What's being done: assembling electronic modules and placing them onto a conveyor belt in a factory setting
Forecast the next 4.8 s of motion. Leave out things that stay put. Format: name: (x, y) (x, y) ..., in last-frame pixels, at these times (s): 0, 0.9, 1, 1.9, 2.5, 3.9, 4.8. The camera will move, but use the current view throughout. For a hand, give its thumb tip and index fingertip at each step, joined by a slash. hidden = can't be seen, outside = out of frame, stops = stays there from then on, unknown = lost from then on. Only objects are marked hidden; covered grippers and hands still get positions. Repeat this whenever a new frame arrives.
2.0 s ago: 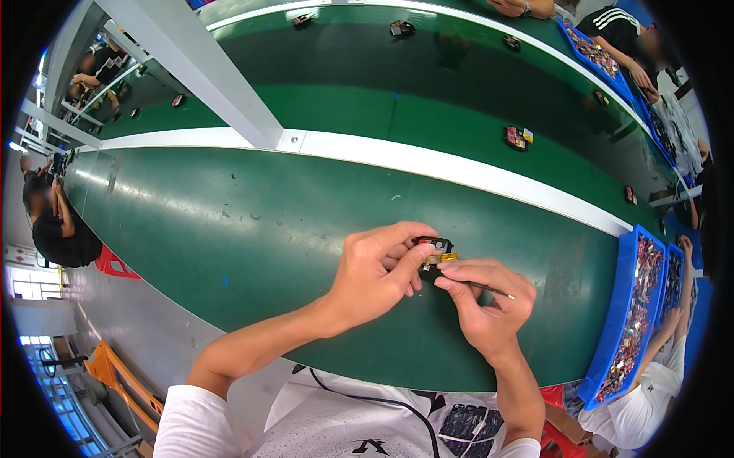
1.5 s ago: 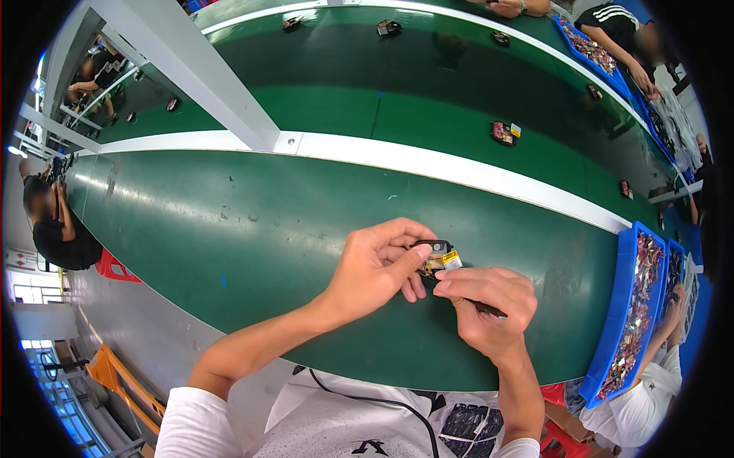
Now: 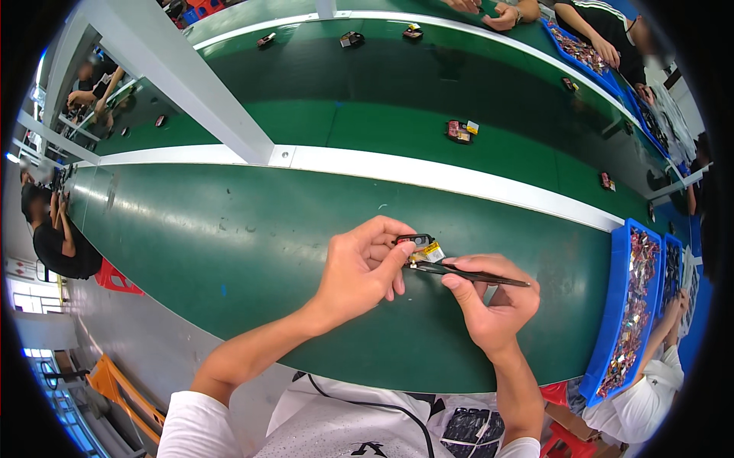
black tweezers: (473, 275) (486, 261) (481, 260) (464, 265) (475, 263) (467, 260) (469, 265)
black electronic module with battery: (421, 250) (385, 136) (376, 126) (249, 101) stops
black electronic module with battery: (461, 131) (461, 131) (461, 131) (420, 121) (413, 257) (415, 263) (418, 264)
left hand: (409, 247)/(411, 237) (371, 129)/(370, 132) (364, 119)/(363, 122) (406, 114)/(396, 116) (406, 249)/(405, 243) (415, 260)/(413, 251) (412, 258)/(417, 249)
right hand: (447, 274)/(461, 265) (460, 258)/(471, 250) (457, 258)/(468, 250) (437, 263)/(448, 255) (453, 264)/(465, 255) (444, 266)/(453, 259) (443, 271)/(452, 262)

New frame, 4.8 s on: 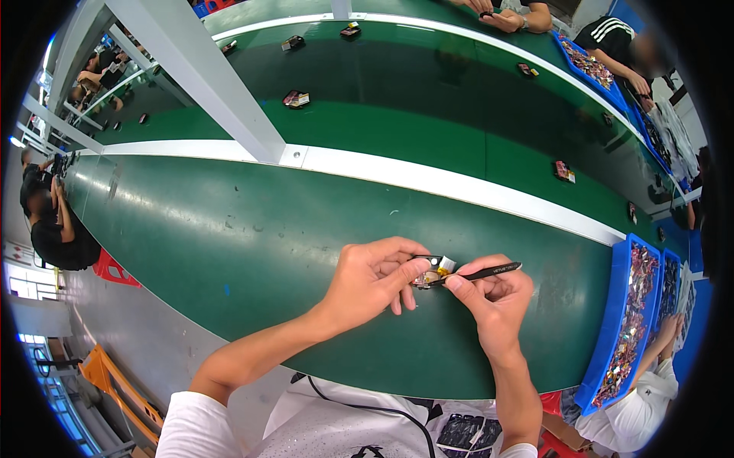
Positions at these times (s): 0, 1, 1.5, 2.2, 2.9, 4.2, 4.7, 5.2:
black tweezers: (477, 274) (475, 291) (472, 290) (470, 313) (469, 285) (485, 270) stops
black electronic module with battery: (431, 271) (432, 271) (430, 270) (428, 270) (386, 101) (345, 93) stops
black electronic module with battery: (563, 171) (563, 171) (563, 171) (563, 171) (563, 171) (487, 222) (447, 263) (450, 266)
left hand: (421, 264)/(427, 256) (421, 260)/(430, 254) (418, 258)/(427, 252) (424, 271)/(429, 256) (383, 99)/(379, 100) (455, 200)/(447, 199) (432, 253)/(427, 245) (437, 259)/(436, 248)
right hand: (451, 279)/(460, 270) (446, 287)/(457, 284) (443, 288)/(457, 281) (440, 295)/(441, 298) (448, 274)/(459, 274) (458, 272)/(470, 265) (461, 270)/(471, 264) (464, 268)/(471, 262)

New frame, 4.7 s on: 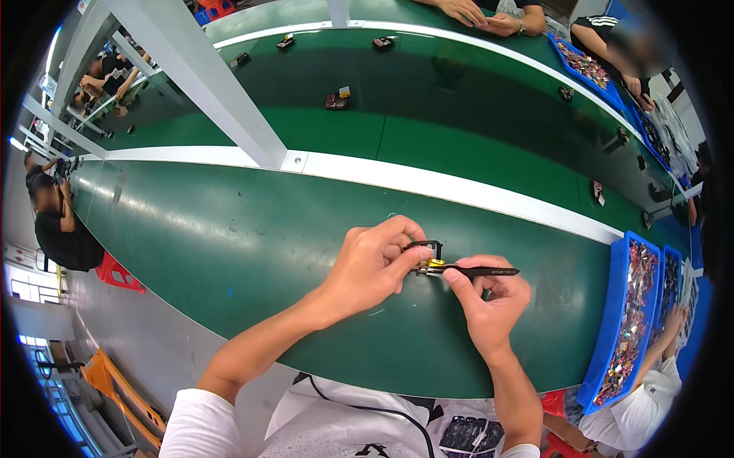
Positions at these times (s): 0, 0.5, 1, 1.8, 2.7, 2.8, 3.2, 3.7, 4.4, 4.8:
black tweezers: (473, 270) (475, 267) (474, 268) (481, 281) (471, 284) (471, 286) (471, 291) (470, 296) (464, 297) (473, 278)
black electronic module with battery: (428, 256) (431, 260) (430, 261) (435, 263) (432, 261) (431, 261) (429, 262) (428, 262) (425, 267) (410, 180)
left hand: (422, 253)/(418, 244) (427, 258)/(427, 247) (428, 255)/(424, 250) (428, 251)/(434, 251) (423, 247)/(428, 246) (423, 248)/(428, 247) (427, 258)/(432, 248) (426, 261)/(428, 250) (422, 262)/(423, 255) (403, 172)/(401, 170)
right hand: (452, 269)/(462, 263) (455, 267)/(462, 261) (454, 269)/(460, 264) (452, 278)/(460, 277) (444, 281)/(457, 275) (443, 281)/(456, 277) (442, 283)/(452, 282) (439, 284)/(443, 286) (434, 285)/(440, 287) (444, 271)/(458, 268)

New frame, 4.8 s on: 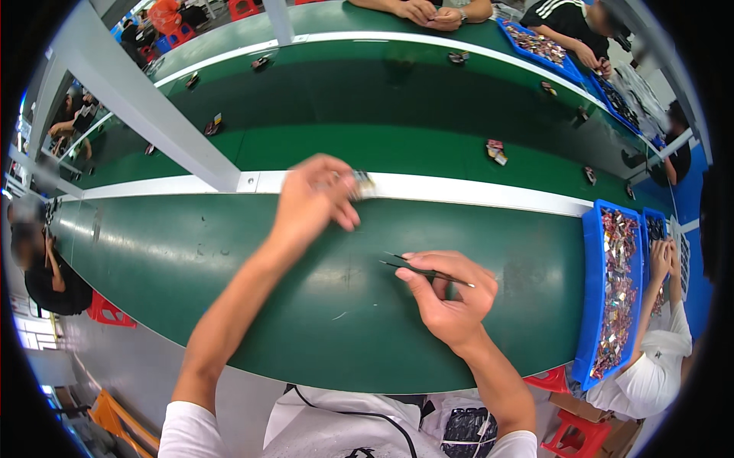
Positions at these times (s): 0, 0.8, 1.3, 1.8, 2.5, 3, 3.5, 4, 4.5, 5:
black tweezers: (430, 273) (406, 275) (413, 267) (428, 256) (433, 263) (431, 258) (431, 257) (432, 260) (438, 277) (439, 284)
black electronic module with battery: (359, 184) (278, 121) stops
black electronic module with battery: (495, 151) (486, 150) (449, 163) (365, 241) (377, 255) (377, 257) (383, 259) (380, 261) (377, 259) (375, 257)
left hand: (349, 178)/(349, 177) (481, 141)/(477, 135) (435, 149)/(430, 152) (368, 237)/(372, 227) (375, 258)/(380, 242) (374, 259)/(381, 243) (377, 264)/(383, 245) (376, 257)/(386, 250) (378, 259)/(387, 249) (374, 259)/(382, 241)
right hand: (400, 270)/(412, 264) (393, 268)/(400, 267) (394, 267)/(402, 262) (412, 262)/(421, 252) (412, 264)/(422, 258) (411, 262)/(418, 255) (413, 262)/(417, 255) (411, 265)/(418, 259) (409, 276)/(419, 274) (406, 277)/(417, 277)

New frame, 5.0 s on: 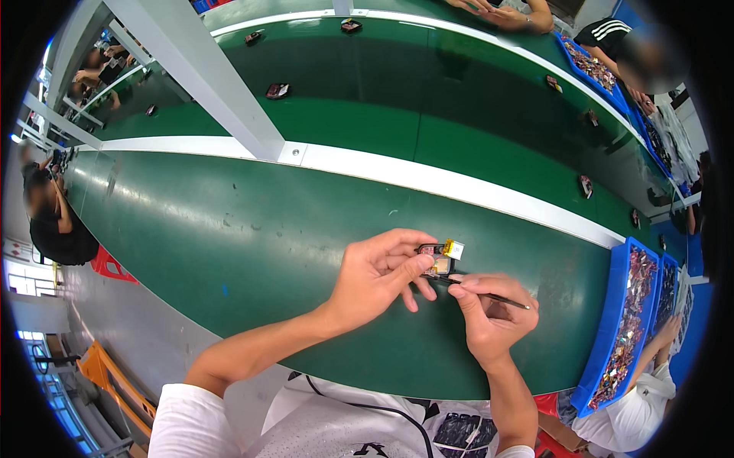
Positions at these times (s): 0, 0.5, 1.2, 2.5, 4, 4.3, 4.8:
black tweezers: (486, 294) (483, 287) (480, 285) (472, 311) (431, 287) (430, 284) (437, 281)
black electronic module with battery: (439, 260) (440, 261) (435, 262) (432, 266) (350, 97) stops
black electronic module with battery: (585, 185) (585, 185) (585, 185) (585, 185) (585, 185) (557, 166) (552, 160)
left hand: (427, 259)/(435, 241) (427, 260)/(435, 241) (425, 256)/(432, 241) (424, 263)/(429, 250) (457, 102)/(448, 100) (523, 139)/(518, 139) (511, 138)/(504, 137)
right hand: (455, 282)/(467, 284) (458, 283)/(470, 283) (452, 282)/(465, 276) (442, 292)/(442, 295) (422, 279)/(429, 280) (419, 278)/(426, 277) (422, 273)/(430, 273)

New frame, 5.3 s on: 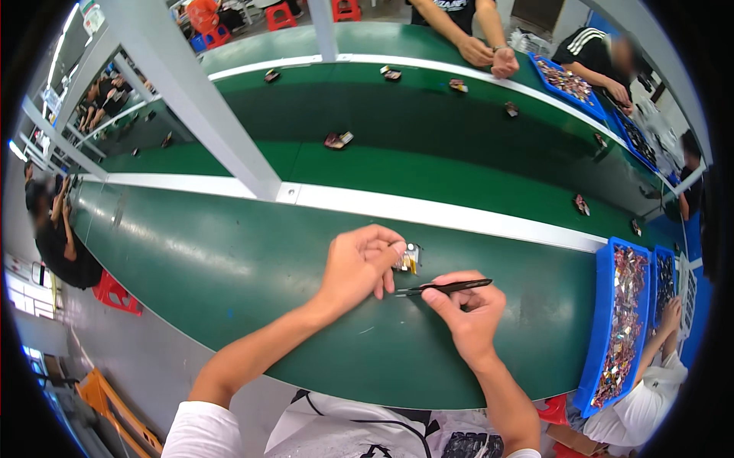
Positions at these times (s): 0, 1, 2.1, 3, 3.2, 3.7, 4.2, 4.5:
black tweezers: (447, 286) (448, 292) (445, 289) (448, 286) (449, 287) (457, 301) (455, 303) (449, 305)
black electronic module with battery: (407, 258) (399, 282) (397, 272) (402, 277) (403, 278) stops
left hand: (402, 245)/(402, 246) (398, 282)/(400, 273) (394, 272)/(397, 266) unknown
right hand: (425, 291)/(435, 282) (427, 294)/(437, 288) (428, 290)/(436, 282) (430, 288)/(435, 283) (430, 291)/(436, 285) (427, 299)/(436, 297) stops

